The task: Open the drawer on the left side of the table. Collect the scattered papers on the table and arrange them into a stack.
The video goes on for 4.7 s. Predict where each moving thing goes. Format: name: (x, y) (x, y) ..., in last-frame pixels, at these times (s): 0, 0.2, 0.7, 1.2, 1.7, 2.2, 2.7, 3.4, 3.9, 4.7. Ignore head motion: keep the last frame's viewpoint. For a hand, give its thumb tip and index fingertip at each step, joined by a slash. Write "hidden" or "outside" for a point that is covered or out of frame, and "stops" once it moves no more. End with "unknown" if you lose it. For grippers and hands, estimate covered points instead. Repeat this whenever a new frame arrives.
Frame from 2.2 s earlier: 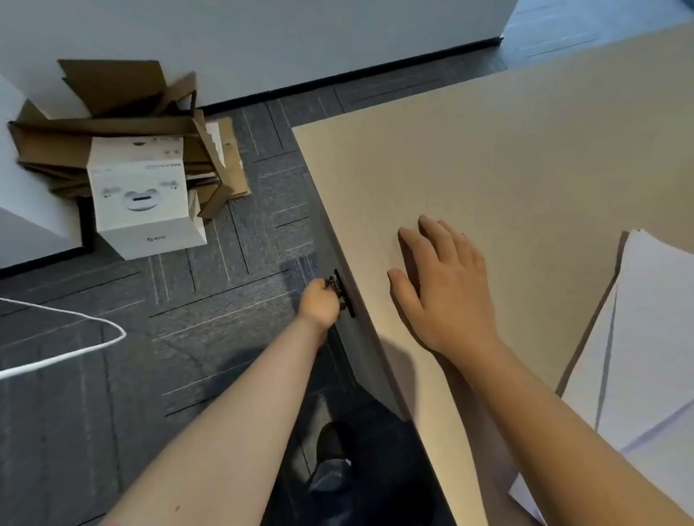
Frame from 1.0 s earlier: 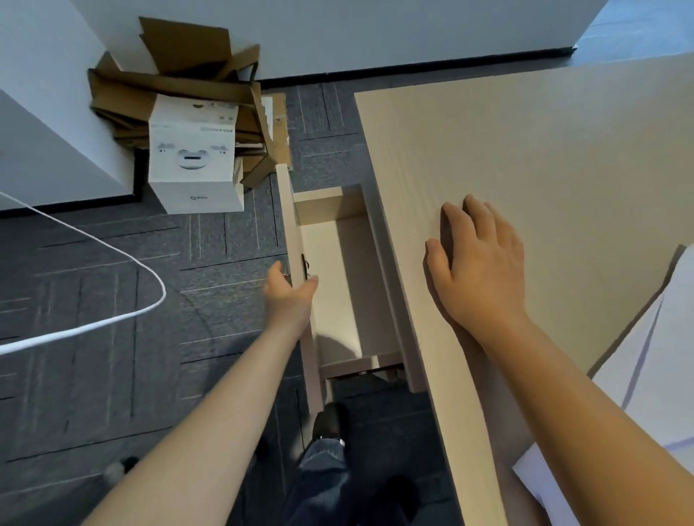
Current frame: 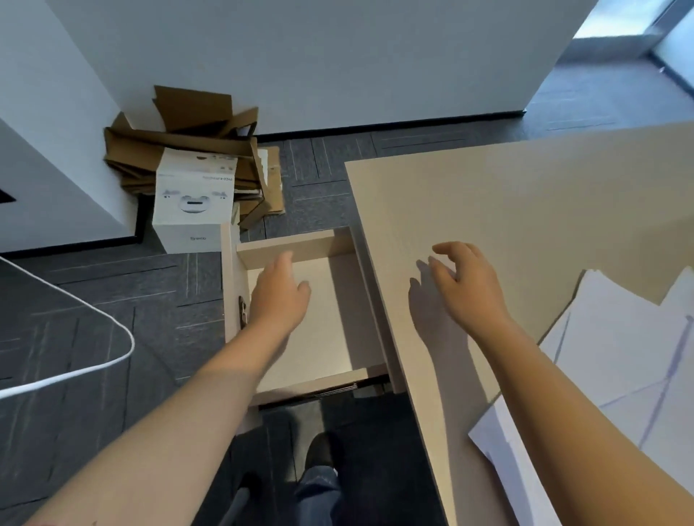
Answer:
stack of white paper sheets: (618, 380) (618, 380) (618, 380) outside outside (658, 492) (582, 490) outside outside outside
left hand: (301, 279)/(289, 253) (404, 252)/(402, 231) outside/(642, 458) outside/(642, 516) outside/(652, 387) (687, 443)/(656, 419) (605, 434)/(605, 418) outside outside outside
right hand: (432, 256)/(432, 243) (535, 278)/(526, 258) outside outside outside outside outside outside outside outside

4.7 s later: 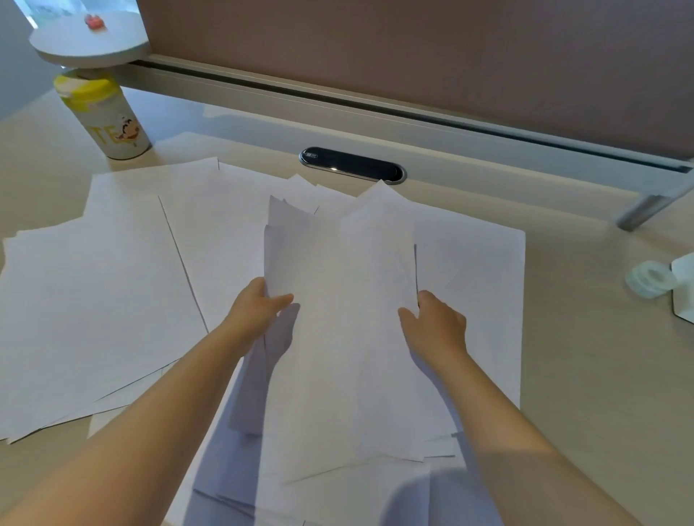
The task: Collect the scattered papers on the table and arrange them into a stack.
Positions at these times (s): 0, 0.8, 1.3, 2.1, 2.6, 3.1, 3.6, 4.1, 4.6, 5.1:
stack of white paper sheets: (342, 336) (312, 334) (319, 314) (344, 321) (167, 302) (133, 285) (119, 278) (80, 307) (125, 323) (165, 343)
left hand: (293, 291)/(284, 284) (252, 295)/(251, 285) (243, 273)/(235, 249) (283, 313)/(280, 309) (70, 308)/(78, 305) (55, 278)/(35, 288) (49, 270)/(36, 280) (12, 305)/(26, 288) (53, 299)/(68, 302) (75, 338)/(86, 312)
right hand: (405, 303)/(408, 319) (418, 309)/(425, 321) (429, 301)/(421, 311) (415, 303)/(412, 279) (266, 278)/(282, 264) (233, 262)/(248, 232) (188, 234)/(224, 223) (140, 270)/(131, 258) (182, 273)/(175, 271) (298, 302)/(336, 282)

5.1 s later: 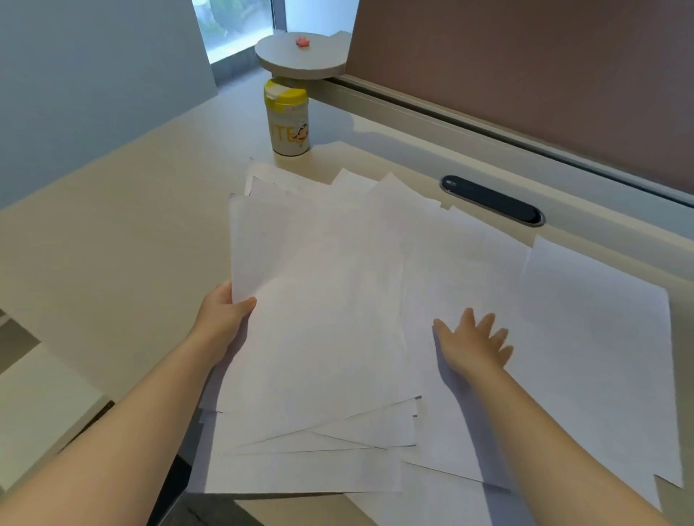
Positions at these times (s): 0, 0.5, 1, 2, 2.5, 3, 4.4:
stack of white paper sheets: (314, 325) (372, 354) (356, 339) (281, 282) (251, 255) (276, 264) (326, 286)
left hand: (250, 301)/(256, 281) (319, 327)/(306, 318) (289, 306)/(288, 295) (214, 252)/(216, 246) (179, 225)/(183, 225) (227, 230)/(224, 230) (267, 266)/(273, 247)
right hand: (439, 319)/(471, 308) (450, 325)/(444, 325) (457, 293)/(458, 290) (399, 253)/(404, 249) (371, 232)/(362, 234) (328, 233)/(336, 233) (395, 261)/(386, 243)

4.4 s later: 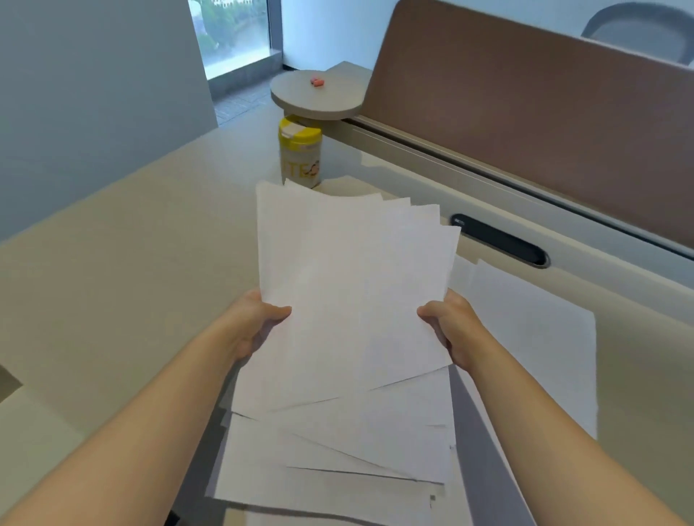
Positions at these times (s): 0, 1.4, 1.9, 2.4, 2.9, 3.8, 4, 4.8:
stack of white paper sheets: (347, 336) (392, 429) (388, 418) (400, 403) (385, 412) (346, 356) (347, 332) (385, 110)
left hand: (286, 315)/(290, 292) (326, 401)/(318, 386) (313, 379)/(310, 381) (332, 375)/(304, 359) (344, 378)/(305, 356) (297, 322)/(294, 322) (293, 297)/(290, 289) (316, 159)/(303, 122)
right hand: (419, 313)/(408, 292) (493, 409)/(508, 373) (500, 391)/(497, 363) (489, 347)/(469, 341) (447, 380)/(445, 353) (403, 337)/(403, 328) (405, 311)/(406, 298) (453, 172)/(463, 159)

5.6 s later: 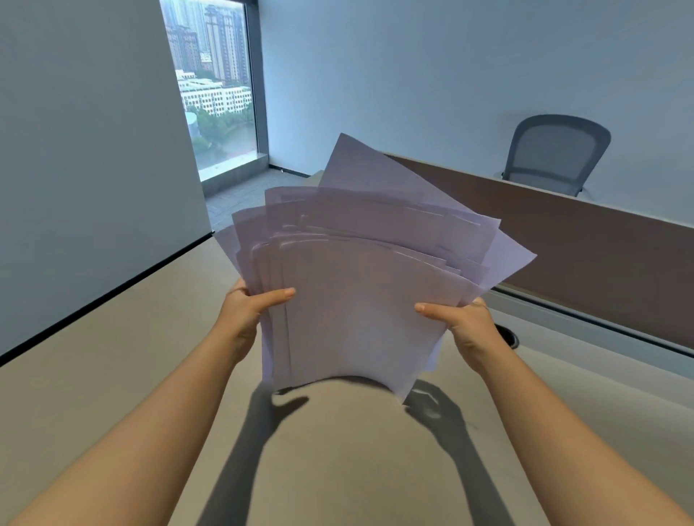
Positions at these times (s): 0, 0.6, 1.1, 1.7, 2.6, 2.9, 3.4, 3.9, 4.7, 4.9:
stack of white paper sheets: (356, 284) (365, 294) (371, 276) (364, 310) (356, 331) (359, 335) (365, 327) (372, 325) stops
left hand: (293, 294)/(282, 267) (314, 283)/(306, 250) (328, 280)/(321, 252) (304, 187)/(285, 219) (308, 281)/(296, 250) (310, 298)/(305, 269) (314, 315)/(309, 287) (337, 320)/(327, 286) (336, 327)/(329, 303) (338, 344)/(331, 316)
right hand: (412, 306)/(424, 283) (414, 296)/(423, 271) (412, 280)/(421, 259) (412, 288)/(423, 262) (426, 276)/(437, 212) (436, 294)/(431, 262) (411, 346)/(413, 326) (407, 343)/(413, 318) (407, 344)/(415, 328) (403, 353)/(407, 340)

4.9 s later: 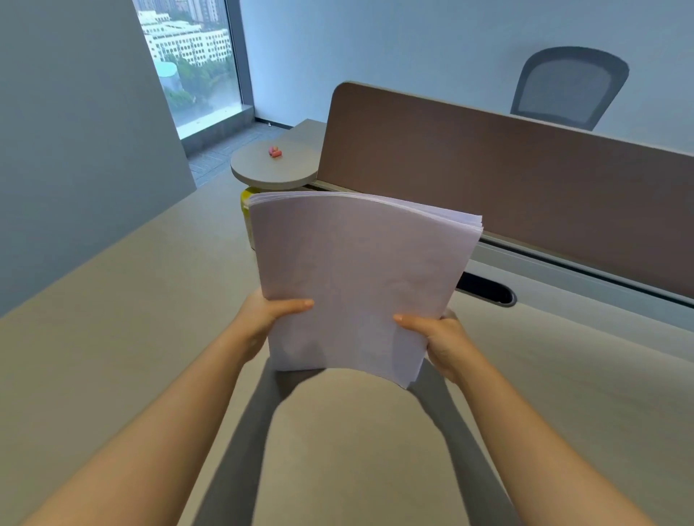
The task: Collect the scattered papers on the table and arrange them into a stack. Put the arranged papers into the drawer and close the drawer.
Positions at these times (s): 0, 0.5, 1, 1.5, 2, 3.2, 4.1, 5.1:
stack of white paper sheets: (356, 284) (303, 303) (331, 305) (320, 298) (320, 307) (150, 415) outside outside
left hand: (316, 310)/(310, 280) (282, 259)/(285, 260) (237, 277)/(202, 263) (245, 285)/(233, 266) (236, 295)/(233, 270) outside outside outside
right hand: (390, 317)/(394, 303) (406, 259)/(439, 209) (413, 282)/(415, 268) (404, 299)/(397, 283) (397, 297)/(399, 277) (258, 350)/(247, 342) outside/(5, 447) outside

